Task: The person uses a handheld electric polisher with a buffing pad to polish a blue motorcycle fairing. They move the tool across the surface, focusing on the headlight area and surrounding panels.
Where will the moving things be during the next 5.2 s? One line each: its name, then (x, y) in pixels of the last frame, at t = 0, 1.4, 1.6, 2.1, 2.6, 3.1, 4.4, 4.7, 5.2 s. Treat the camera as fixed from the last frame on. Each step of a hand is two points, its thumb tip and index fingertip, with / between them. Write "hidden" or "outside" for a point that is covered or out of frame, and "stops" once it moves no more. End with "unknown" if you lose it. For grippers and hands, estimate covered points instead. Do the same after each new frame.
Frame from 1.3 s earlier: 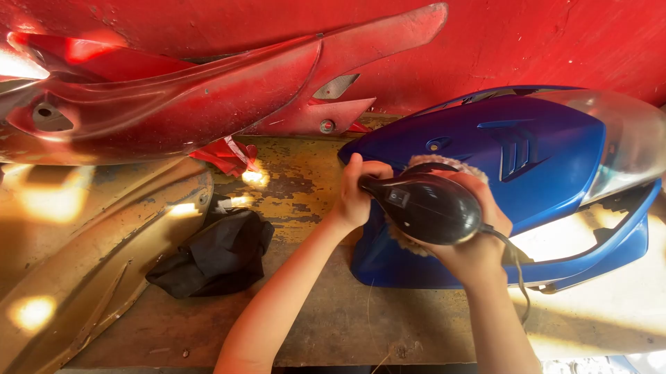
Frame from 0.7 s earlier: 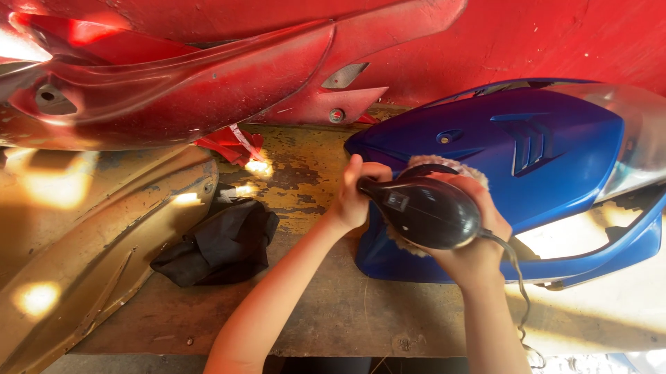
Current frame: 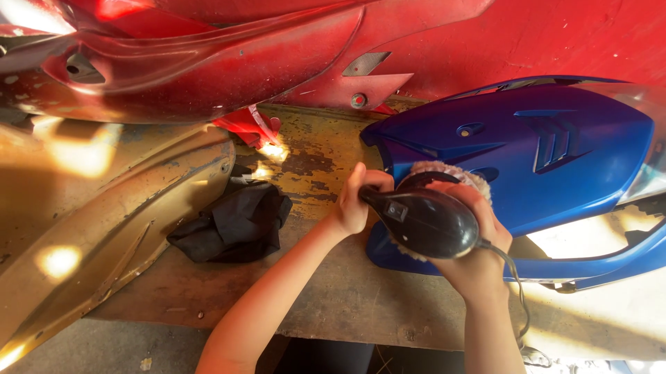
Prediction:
black electric polisher with wool pad: (431, 216) (404, 250) (379, 242) (387, 253) (427, 269) (465, 294) (531, 300) (567, 325) (584, 343)
left hand: (355, 163)/(371, 201) (337, 214)/(343, 239) (312, 208)/(323, 232) (319, 222)/(328, 242) (360, 229)/(362, 251) (403, 248)/(398, 270) (473, 237)/(454, 263) (522, 267)/(503, 289) (561, 299)/(529, 313)
right hand: (409, 226)/(443, 189) (389, 260)/(407, 231) (361, 260)/(372, 224) (371, 264)/(387, 237) (415, 273)/(441, 256) (460, 298)/(488, 285) (525, 300)/(561, 288) (591, 335)/(604, 323) (602, 360)/(618, 346)

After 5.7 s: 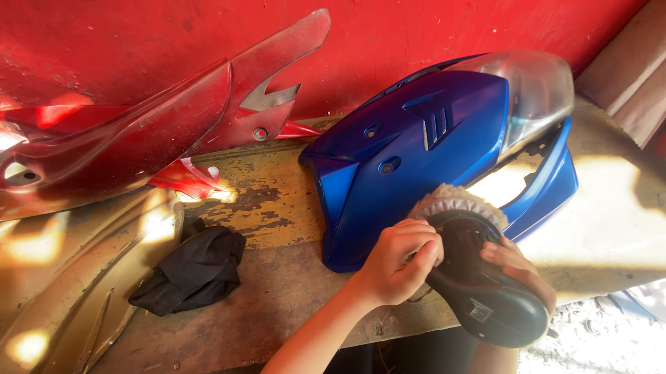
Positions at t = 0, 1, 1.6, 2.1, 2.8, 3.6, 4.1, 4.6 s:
black electric polisher with wool pad: (478, 270) (496, 270) (521, 263) (518, 269) (638, 347) (589, 334) (608, 258) (568, 255)
blue motorcycle fairing with headlight: (432, 152) (432, 152) (432, 152) (434, 153) (466, 175) (472, 192) (449, 173) (459, 153)
left hand: (436, 244)/(429, 264) (437, 235)/(441, 256) (467, 228)/(465, 247) (326, 172)/(334, 179) (403, 246)/(402, 233) (385, 138)/(371, 162) (332, 151)/(347, 153) (353, 167)/(337, 154)
right hand: (513, 281)/(515, 269) (518, 281)/(526, 268) (538, 272)/(550, 262) (484, 278)/(566, 279) (625, 362)/outside (601, 368)/(628, 333) (591, 270)/outside (548, 263)/(638, 250)

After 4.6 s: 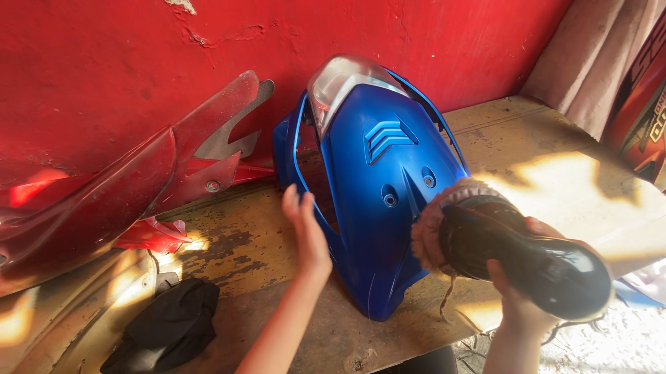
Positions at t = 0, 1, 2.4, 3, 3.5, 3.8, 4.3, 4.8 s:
black electric polisher with wool pad: (508, 249) (474, 240) (453, 245) (446, 264) (438, 276) (427, 273) (423, 283) (413, 291)
left hand: (305, 197)/(293, 186) (452, 214)/(445, 228) (429, 232)/(413, 239) (419, 248)/(403, 251) (410, 263)/(394, 264) (395, 262)/(380, 264) (392, 275)/(369, 275) (381, 288)/(361, 288)
right hand: (491, 260)/(566, 235) (437, 254)/(499, 226) (416, 260)/(478, 232) (417, 275)/(465, 253) (418, 286)/(461, 266) (423, 277)/(447, 265) (431, 279)/(450, 268) (429, 290)/(438, 276)

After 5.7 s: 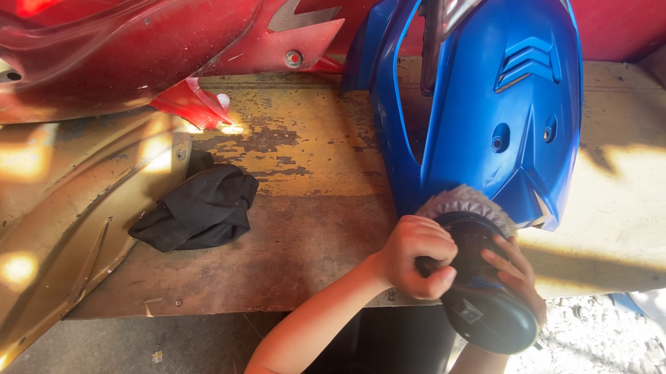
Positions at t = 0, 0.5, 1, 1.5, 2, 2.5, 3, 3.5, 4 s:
black electric polisher with wool pad: (475, 276) (477, 283) (500, 274) (525, 229) (547, 206) (527, 216) (491, 207) (460, 194) (443, 195)
left hand: (446, 272)/(418, 264) (443, 284)/(419, 274) (467, 268)/(439, 258) (486, 197)/(458, 201) (507, 171)/(477, 182) (489, 191)/(462, 197) (452, 181)/(430, 189) (415, 173)/(401, 183) (392, 171)/(382, 180)
right hand: (496, 286)/(499, 273) (494, 296)/(499, 281) (514, 287)/(523, 270) (506, 228)/(546, 212) (520, 212)/(581, 186) (510, 222)/(558, 197) (481, 211)/(518, 187) (456, 196)/(482, 176) (445, 193)/(464, 174)

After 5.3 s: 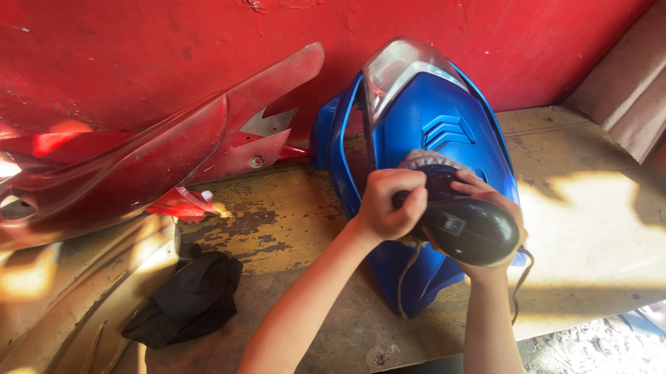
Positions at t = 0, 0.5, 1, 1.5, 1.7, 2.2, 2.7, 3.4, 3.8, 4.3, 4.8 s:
black electric polisher with wool pad: (458, 214) (480, 203) (497, 200) (489, 184) (471, 175) (464, 166) (461, 152) (448, 135) (437, 122) (434, 112) (444, 107)
left hand: (426, 194)/(409, 202) (458, 180)/(438, 188) (478, 174)/(459, 181) (467, 155)/(449, 164) (438, 140)/(423, 153) (429, 133)/(418, 149) (419, 114)/(407, 132) (407, 91)/(393, 113) (395, 77)/(386, 104) (398, 69)/(392, 95) (410, 60)/(401, 87)
right hand: (422, 233)/(476, 194) (443, 216)/(509, 183) (459, 209)/(528, 184) (448, 198)/(518, 167) (434, 196)/(493, 157) (432, 191)/(491, 149) (427, 177)/(485, 122) (417, 160)/(473, 110) (410, 143)/(461, 95) (414, 136)/(462, 87) (420, 124)/(467, 85)

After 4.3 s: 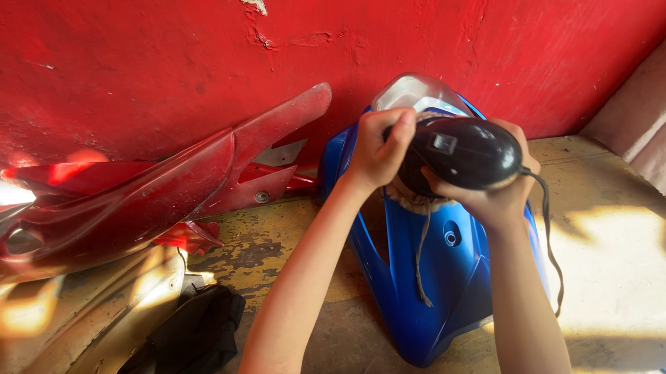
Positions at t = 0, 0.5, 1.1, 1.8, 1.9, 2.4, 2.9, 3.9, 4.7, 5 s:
black electric polisher with wool pad: (450, 156) (459, 151) (475, 144) (496, 125) (487, 118) (516, 143) (552, 165) (570, 211) (574, 235) (590, 248)
left hand: (412, 116)/(406, 139) (424, 108)/(415, 132) (439, 96)/(426, 122) (478, 68)/(464, 99) (457, 62)/(443, 97) (503, 90)/(485, 114) (551, 114)/(549, 128) (586, 174)/(586, 183) (590, 197)/(585, 204) (615, 214)/(606, 220)
right hand: (430, 179)/(476, 132) (435, 166)/(481, 129) (447, 160)/(496, 122) (470, 137)/(500, 107) (463, 134)/(503, 98) (483, 159)/(538, 122) (502, 176)/(576, 142) (519, 220)/(558, 190) (521, 242)/(570, 206) (539, 250)/(578, 229)

